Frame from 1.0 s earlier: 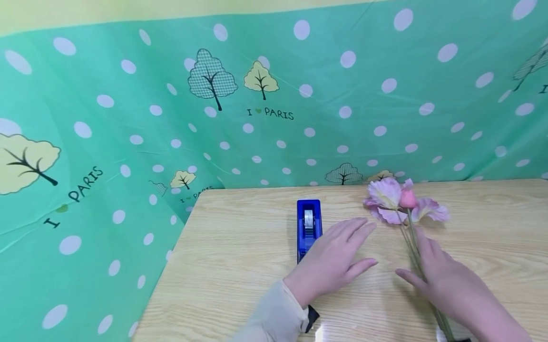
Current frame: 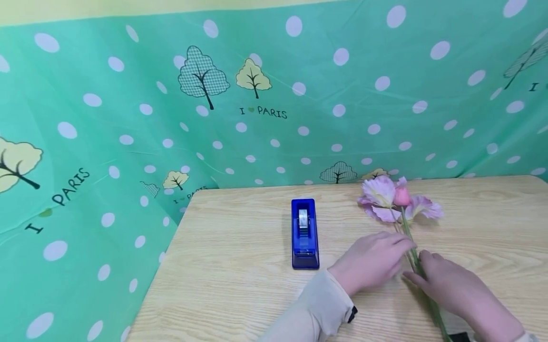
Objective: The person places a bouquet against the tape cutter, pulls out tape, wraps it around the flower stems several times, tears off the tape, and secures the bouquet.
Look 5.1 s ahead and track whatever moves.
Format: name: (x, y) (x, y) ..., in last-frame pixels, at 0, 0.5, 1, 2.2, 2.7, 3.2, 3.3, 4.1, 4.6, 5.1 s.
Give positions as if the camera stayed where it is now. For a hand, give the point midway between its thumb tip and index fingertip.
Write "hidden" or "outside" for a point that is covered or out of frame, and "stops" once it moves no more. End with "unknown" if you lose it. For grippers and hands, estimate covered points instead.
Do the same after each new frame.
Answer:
pink artificial flower bouquet: (404, 217) (403, 217) (400, 217) (401, 211) (400, 207) (401, 203) (398, 203) (373, 199) (352, 200) (319, 211)
left hand: (409, 255) (422, 258) (416, 262) (409, 241) (408, 241) (407, 240) (407, 238) (381, 226) (363, 225) (340, 230)
right hand: (412, 271) (417, 282) (420, 282) (416, 279) (413, 272) (413, 263) (412, 264) (398, 267) (385, 269) (362, 262)

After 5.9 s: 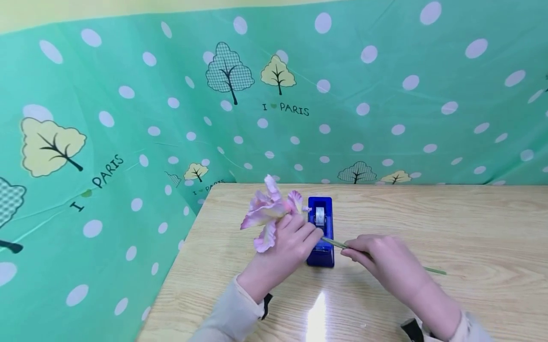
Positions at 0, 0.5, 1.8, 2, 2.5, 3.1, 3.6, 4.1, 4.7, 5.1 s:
pink artificial flower bouquet: (286, 225) (275, 236) (275, 252) stops
left hand: (314, 234) (296, 246) (306, 259) (306, 257) (303, 259) (308, 264) stops
right hand: (341, 256) (333, 263) (338, 268) (339, 268) (340, 267) (340, 262) (330, 250) (321, 247) (317, 245) (317, 242)

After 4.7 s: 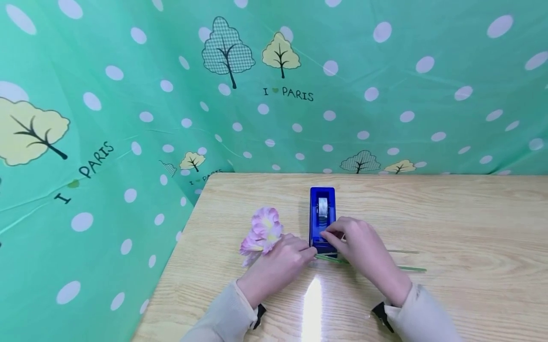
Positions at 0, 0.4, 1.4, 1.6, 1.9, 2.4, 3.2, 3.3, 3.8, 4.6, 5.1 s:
strip of clear tape: (324, 229) (323, 227) (323, 227) (323, 234) (323, 237) (323, 245) stops
right hand: (321, 238) (321, 235) (320, 236) (321, 241) (320, 246) (321, 257) (321, 262) (321, 263) (320, 265) (322, 264) (328, 263)

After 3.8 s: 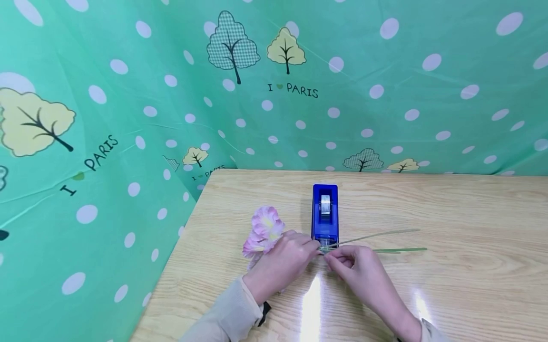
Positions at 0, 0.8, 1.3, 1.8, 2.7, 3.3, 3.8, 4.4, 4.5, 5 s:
right hand: (323, 262) (324, 261) (330, 260) (331, 253) (331, 254) (332, 254) (331, 256) (330, 254) (326, 255) (323, 254)

